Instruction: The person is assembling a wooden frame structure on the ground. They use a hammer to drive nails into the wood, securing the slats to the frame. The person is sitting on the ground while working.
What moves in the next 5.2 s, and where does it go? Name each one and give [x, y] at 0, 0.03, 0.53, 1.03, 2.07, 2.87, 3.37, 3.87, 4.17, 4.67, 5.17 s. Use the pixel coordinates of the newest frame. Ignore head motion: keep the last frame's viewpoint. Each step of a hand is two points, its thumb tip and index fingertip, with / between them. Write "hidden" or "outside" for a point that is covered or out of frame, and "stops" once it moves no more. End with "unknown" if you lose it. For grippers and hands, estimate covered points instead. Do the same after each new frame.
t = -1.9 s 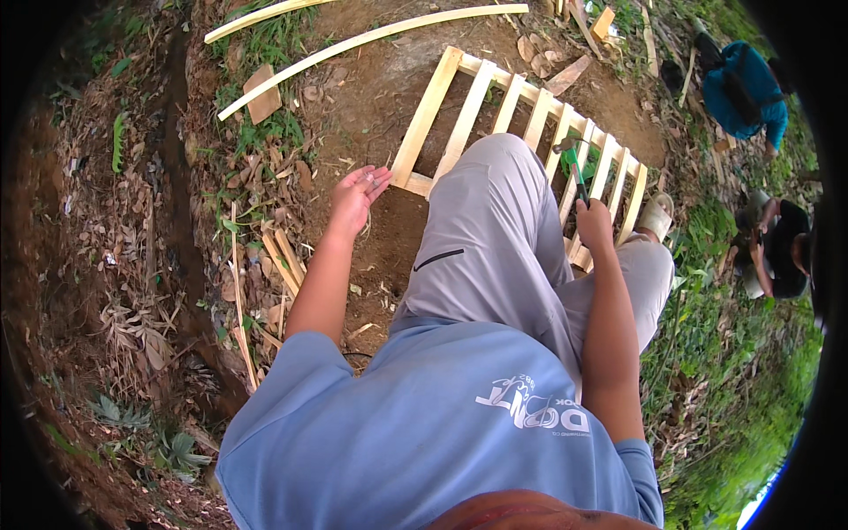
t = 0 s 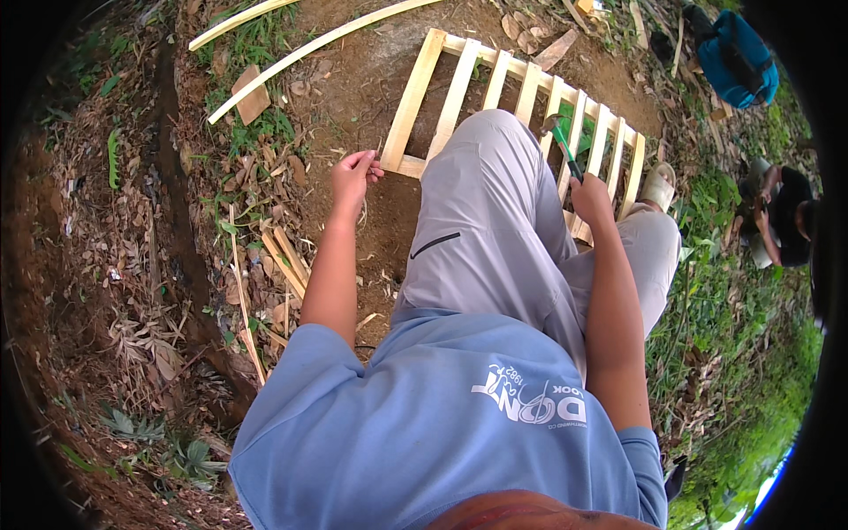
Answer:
left hand: [372, 153]/[376, 153] [370, 152]/[375, 153] [383, 154]/[384, 153] stops

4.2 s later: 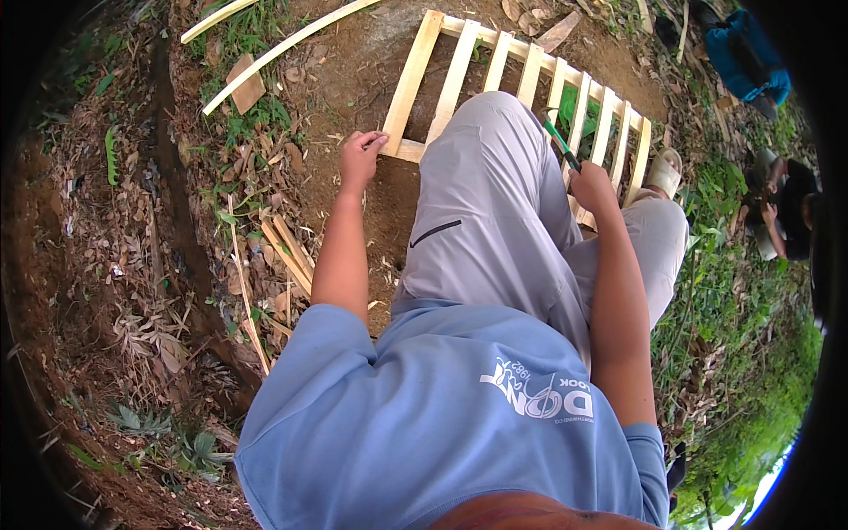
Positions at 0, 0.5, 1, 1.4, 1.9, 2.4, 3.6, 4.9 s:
green-handled claw hammer: [558, 139] [557, 139] [557, 141] [557, 142] [559, 138] [446, 82] [386, 138] [384, 136]
right hand: [571, 170]/[580, 177] [570, 171]/[579, 178] [570, 172]/[580, 179] [570, 172]/[579, 179] [573, 168]/[582, 177] [485, 134]/[491, 115] [424, 164]/[421, 142] [431, 167]/[419, 138]

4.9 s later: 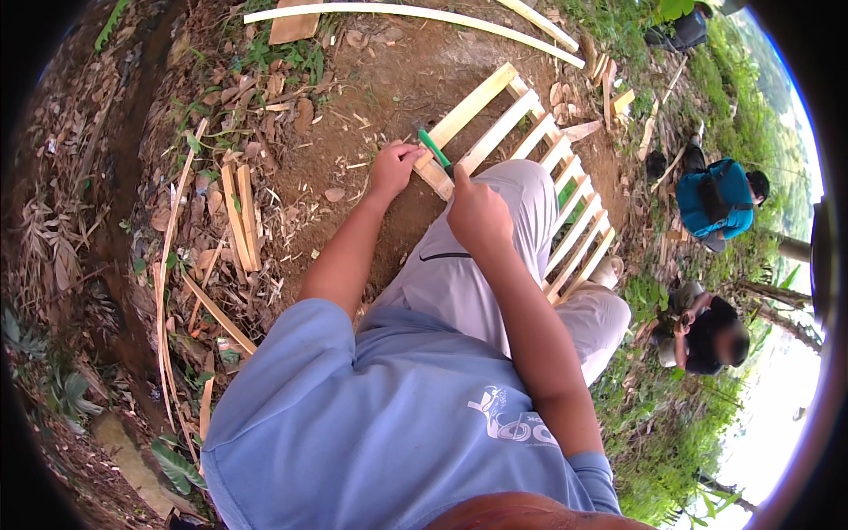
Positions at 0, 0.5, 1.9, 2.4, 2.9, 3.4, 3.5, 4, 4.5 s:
green-handled claw hammer: [435, 148] [448, 132] [508, 142] [597, 258] [597, 296] [597, 303] [595, 297] [588, 284] [580, 214]
slatted wooden frame: [527, 189] [527, 189] [525, 190] [531, 192] [528, 179] [538, 175] [544, 173] [566, 192] [539, 152]
left hand: [422, 150]/[418, 148] [422, 154]/[420, 153] [432, 170]/[405, 163] [434, 157]/[415, 158] [439, 104]/[420, 111] [430, 89]/[410, 85] [463, 91]/[452, 79] [468, 112]/[482, 91] [481, 118]/[491, 99]
right hand: [464, 199]/[463, 168] [474, 189]/[475, 164] [522, 211]/[532, 182] [582, 303]/[592, 286] [574, 327]/[583, 315] [570, 332]/[580, 320] [568, 329]/[578, 316] [564, 314]/[575, 305] [565, 262]/[574, 244]

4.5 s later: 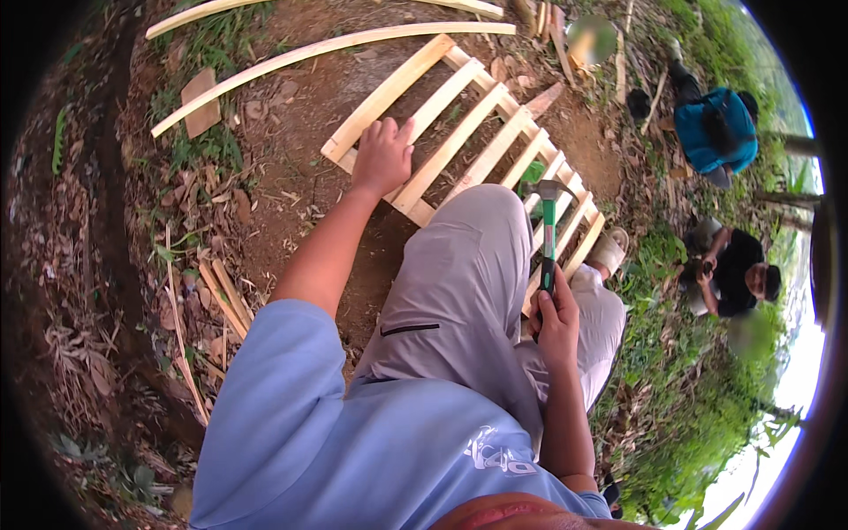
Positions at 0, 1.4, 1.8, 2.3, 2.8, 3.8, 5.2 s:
green-handled claw hammer: [549, 229] [329, 83] [312, 77] [312, 96] [346, 141] [341, 132] [358, 115]
slatted wooden frame: [480, 172] [446, 179] stops
left hand: [409, 148]/[412, 122] [423, 162]/[421, 161] [421, 155]/[423, 150] [426, 161]/[426, 159] [424, 166]/[427, 158] [432, 168]/[430, 158] [419, 162]/[424, 164]
right hand: [540, 294]/[550, 264] [378, 142]/[368, 101] [366, 138]/[354, 99] [373, 155]/[359, 120] [397, 172]/[383, 144] [397, 172]/[388, 142] [396, 161]/[413, 160]

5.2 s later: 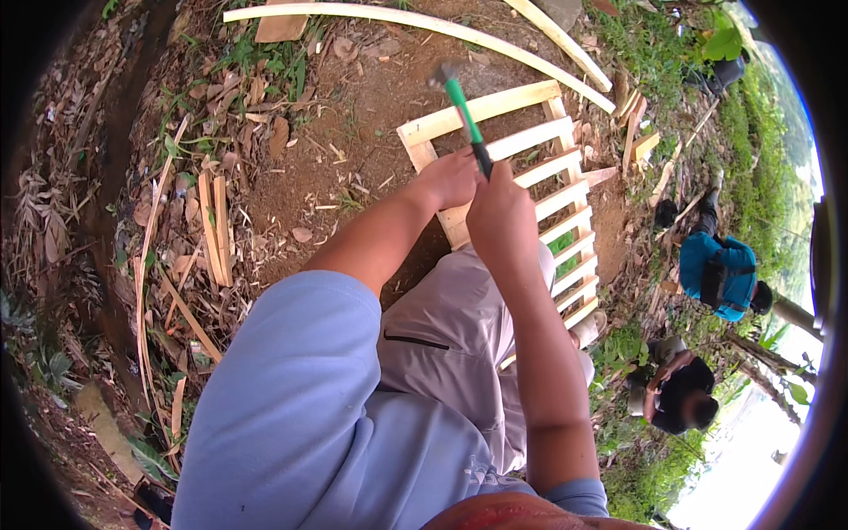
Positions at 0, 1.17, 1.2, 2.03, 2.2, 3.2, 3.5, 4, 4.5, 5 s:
green-handled claw hammer: [465, 115] [447, 127] [441, 143] [455, 117] [440, 118] [444, 90] [447, 134] [466, 103] [486, 115] [440, 161]
left hand: [477, 181]/[479, 184] [489, 184]/[489, 181] [486, 186]/[486, 181] [484, 190]/[482, 187] [478, 188]/[479, 179] [470, 175]/[476, 163] [479, 188]/[487, 176] [479, 190]/[486, 176] [475, 179]/[486, 166] [483, 183]/[486, 175]
right hand: [478, 179]/[492, 186] [471, 178]/[482, 185] [470, 187]/[481, 192] [470, 193]/[483, 187] [465, 191]/[479, 181] [458, 188]/[474, 179] [471, 197]/[482, 198] [452, 195]/[472, 195] [444, 198]/[459, 201] [443, 215]/[456, 216]

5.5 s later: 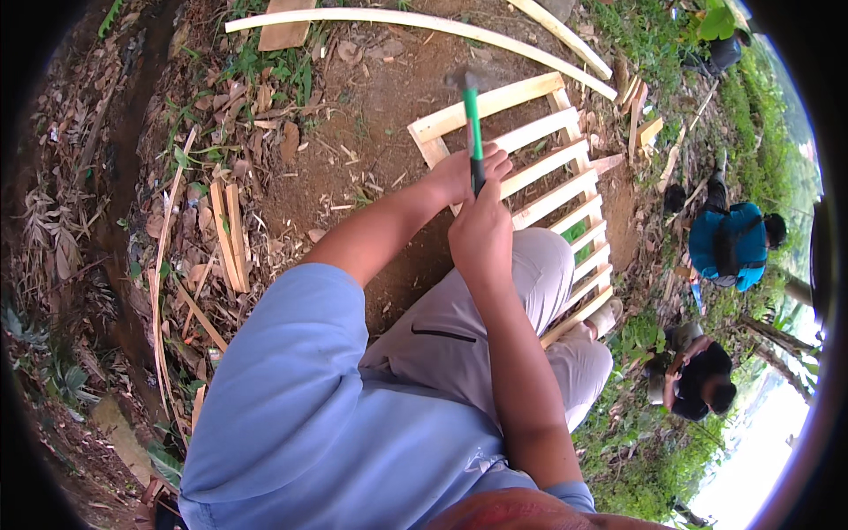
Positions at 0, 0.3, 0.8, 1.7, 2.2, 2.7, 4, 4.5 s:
green-handled claw hammer: [473, 126] [460, 142] [494, 126] [436, 156] [643, 365] [632, 391] [636, 405] [637, 402]
slatted wooden frame: [523, 215] [523, 215] [523, 215] [523, 215] [549, 231] [535, 223] [516, 170] [433, 186]
left hand: [494, 177]/[500, 167] [492, 178]/[500, 167] [494, 176]/[499, 170] [491, 171]/[497, 166] [481, 161]/[496, 149] [470, 146]/[457, 124] [402, 74]/[372, 62] [312, 179]/[288, 175]
right hand: [468, 198]/[481, 196] [460, 205]/[472, 204] [461, 201]/[471, 206] [448, 214]/[456, 218] [611, 380]/[602, 386] [607, 391]/[598, 397] [612, 407]/[604, 416] [617, 401]/[609, 411]

